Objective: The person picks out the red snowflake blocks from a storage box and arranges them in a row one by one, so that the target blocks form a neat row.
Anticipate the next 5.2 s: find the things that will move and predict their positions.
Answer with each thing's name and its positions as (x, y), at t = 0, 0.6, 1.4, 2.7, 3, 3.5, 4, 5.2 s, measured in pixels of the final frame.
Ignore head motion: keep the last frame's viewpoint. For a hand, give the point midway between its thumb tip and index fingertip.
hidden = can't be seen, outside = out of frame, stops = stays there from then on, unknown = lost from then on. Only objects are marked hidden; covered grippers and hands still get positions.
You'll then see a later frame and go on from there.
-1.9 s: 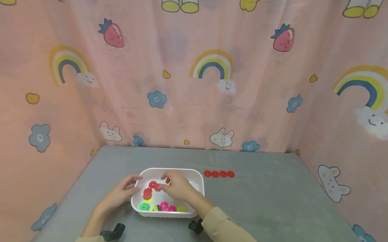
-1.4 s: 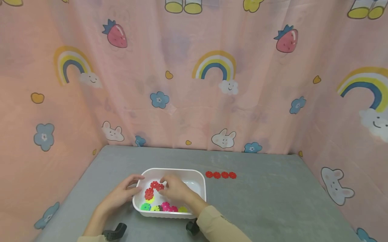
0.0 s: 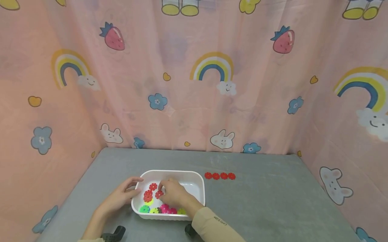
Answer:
red snowflake block: (159, 194) (160, 196) (170, 187) (221, 177) (230, 173) (239, 174) (240, 176) hidden
right hand: (165, 195) (165, 196) (177, 184) (226, 173) (235, 171) (244, 171) (246, 173) (221, 164)

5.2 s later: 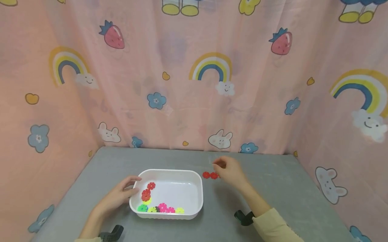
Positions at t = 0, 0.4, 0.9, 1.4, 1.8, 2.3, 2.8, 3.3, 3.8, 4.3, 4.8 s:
red snowflake block: (145, 196) (145, 196) (145, 196) (145, 196) (145, 196) (146, 195) (148, 196) (151, 198) (159, 192) (177, 186) (199, 182)
right hand: (219, 164) (200, 169) (179, 176) (162, 185) (155, 191) (152, 196) (154, 199) (158, 197) (167, 191) (185, 184) (205, 181)

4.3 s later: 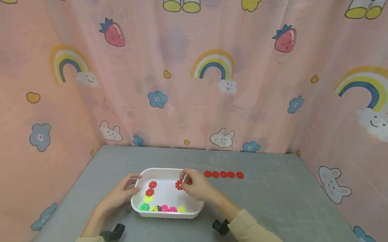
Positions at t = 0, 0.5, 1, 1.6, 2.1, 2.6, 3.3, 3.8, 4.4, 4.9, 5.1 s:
red snowflake block: (179, 185) (200, 181) (225, 180) (245, 176) stops
right hand: (186, 183) (207, 180) (230, 177) (251, 173) (254, 173) (251, 168) (221, 160) (192, 168) (169, 179) (159, 187) (157, 189)

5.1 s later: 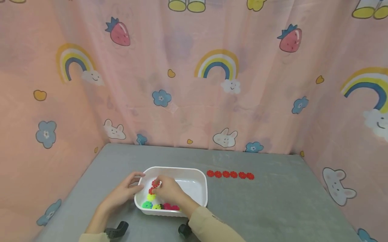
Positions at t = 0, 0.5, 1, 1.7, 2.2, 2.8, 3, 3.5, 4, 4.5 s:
red snowflake block: (152, 191) (152, 191) (151, 192) (155, 191) (161, 189) (183, 183) (194, 181) (220, 177) (244, 177) (256, 176)
right hand: (159, 188) (159, 190) (158, 192) (163, 190) (168, 187) (191, 181) (202, 178) (227, 175) (250, 175) (263, 174)

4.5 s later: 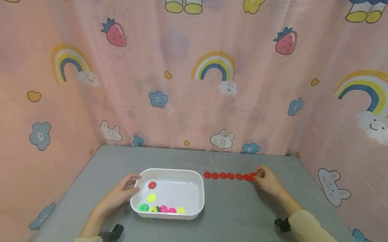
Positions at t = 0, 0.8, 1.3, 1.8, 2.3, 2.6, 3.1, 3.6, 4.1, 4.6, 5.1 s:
red snowflake block: (152, 185) (152, 185) (152, 185) (152, 185) (152, 185) (152, 185) (152, 185) (152, 185) (152, 185) (152, 186) (146, 194)
right hand: (259, 175) (262, 170) (253, 160) (234, 158) (205, 161) (190, 164) (170, 171) (161, 177) (158, 184) (158, 189) (160, 193)

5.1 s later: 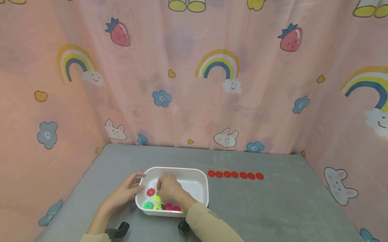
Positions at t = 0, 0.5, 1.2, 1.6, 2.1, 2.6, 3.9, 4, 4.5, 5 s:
red snowflake block: (151, 192) (150, 192) (148, 197) (149, 197) (151, 193) (152, 191) (191, 182) (196, 183) (224, 180) (252, 172)
right hand: (165, 191) (158, 193) (156, 195) (158, 195) (160, 193) (160, 188) (198, 180) (203, 181) (230, 178) (258, 170)

